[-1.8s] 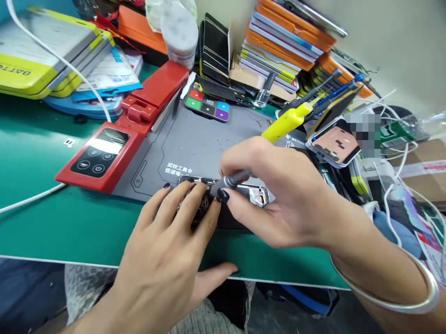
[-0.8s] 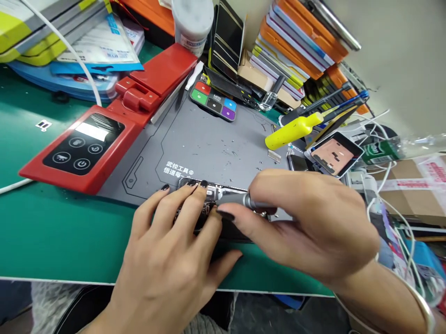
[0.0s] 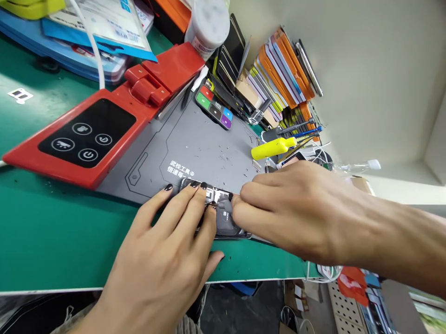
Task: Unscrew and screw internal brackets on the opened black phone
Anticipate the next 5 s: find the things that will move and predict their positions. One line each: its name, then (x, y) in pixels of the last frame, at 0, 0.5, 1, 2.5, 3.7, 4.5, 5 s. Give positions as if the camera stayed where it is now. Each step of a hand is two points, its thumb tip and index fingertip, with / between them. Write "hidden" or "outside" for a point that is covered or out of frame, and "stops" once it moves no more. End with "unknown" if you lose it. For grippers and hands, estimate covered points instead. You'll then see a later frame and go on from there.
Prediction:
gray precision screwdriver: (238, 208) (248, 209) (297, 196) (293, 211) (290, 211) (292, 208) (293, 208)
opened black phone: (217, 211) (219, 212) (224, 217) (233, 208) (239, 203) (239, 205) (229, 211)
left hand: (221, 238)/(213, 210) (221, 242)/(213, 212) (201, 222)/(210, 193) (196, 193)/(231, 182) (206, 189)/(223, 174) (215, 193)/(229, 201) (190, 204)/(206, 206)
right hand: (244, 200)/(264, 231) (239, 210)/(262, 220) (286, 193)/(284, 194) (278, 205)/(288, 205) (277, 205)/(281, 202) (276, 204)/(279, 196) (279, 202)/(277, 196)

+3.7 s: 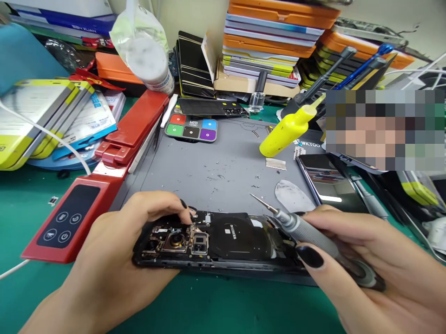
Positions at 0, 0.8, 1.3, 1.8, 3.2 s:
gray precision screwdriver: (321, 245) (322, 239) (321, 240) (264, 263) (266, 254)
opened black phone: (222, 241) (223, 245) (224, 250) (209, 263) (210, 264)
left hand: (175, 232)/(183, 212) (187, 234)/(197, 245) (169, 250)/(177, 253) (177, 266)/(189, 248) (179, 280)/(190, 254)
right hand: (296, 233)/(294, 229) (290, 234)/(291, 218) (290, 231)/(288, 218) (253, 260)/(249, 257) (243, 243)/(245, 247)

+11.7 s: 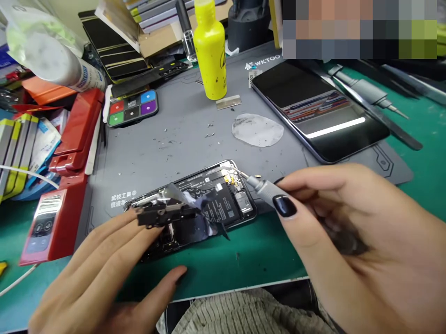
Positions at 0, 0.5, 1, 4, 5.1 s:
gray precision screwdriver: (296, 210) (249, 183) (259, 181) (207, 227) (202, 228)
opened black phone: (192, 210) (183, 215) (185, 214) (194, 204) (190, 206)
black bracket with wireless charging coil: (181, 213) (192, 207) (192, 207) (149, 223) (147, 224)
left hand: (189, 271)/(181, 227) (166, 267)/(160, 223) (164, 234)/(163, 214) (164, 222)/(158, 208) (140, 223)/(129, 206)
right hand: (278, 199)/(275, 194) (253, 173)/(245, 177) (245, 175)/(240, 180) (217, 220)/(209, 222) (213, 227)/(205, 235)

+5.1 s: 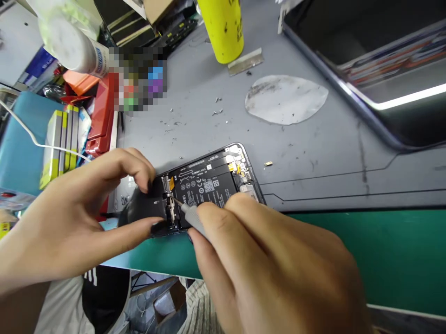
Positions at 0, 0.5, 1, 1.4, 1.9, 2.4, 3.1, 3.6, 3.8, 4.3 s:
gray precision screwdriver: (197, 221) hidden hidden (82, 166) (72, 176) (70, 206) (74, 188) (75, 173) (79, 154) hidden
opened black phone: (190, 195) (181, 199) (190, 193) (180, 195) (178, 196) (186, 196) (183, 196) (187, 186) (186, 188) (191, 187)
black bracket with wireless charging coil: (146, 208) (201, 195) stops
left hand: (146, 205)/(136, 189) (169, 289)/(110, 191) (162, 213)/(144, 180) (159, 210)/(135, 177) (158, 210)/(132, 179) (166, 209)/(133, 182) (164, 210)/(129, 184) (169, 202)/(135, 171) (169, 204)/(139, 169) (168, 207)/(147, 172)

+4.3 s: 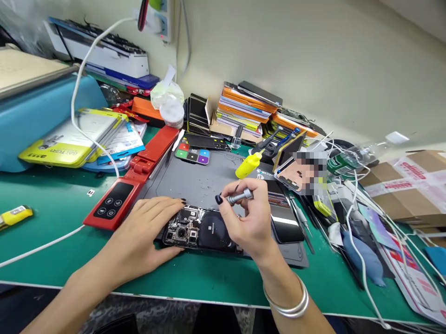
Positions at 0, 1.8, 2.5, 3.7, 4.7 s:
gray precision screwdriver: (236, 198) (302, 196) (297, 195) (270, 208) (225, 209)
opened black phone: (202, 229) (196, 210) (204, 254) (208, 241) (197, 241)
left hand: (178, 238)/(182, 208) (178, 190)/(168, 186) (160, 261)/(163, 269) (194, 222)/(191, 231) (186, 254)/(188, 219)
right hand: (220, 197)/(236, 194) (301, 183)/(325, 190) (292, 184)/(319, 188) (259, 202)/(276, 206) (217, 214)/(226, 208)

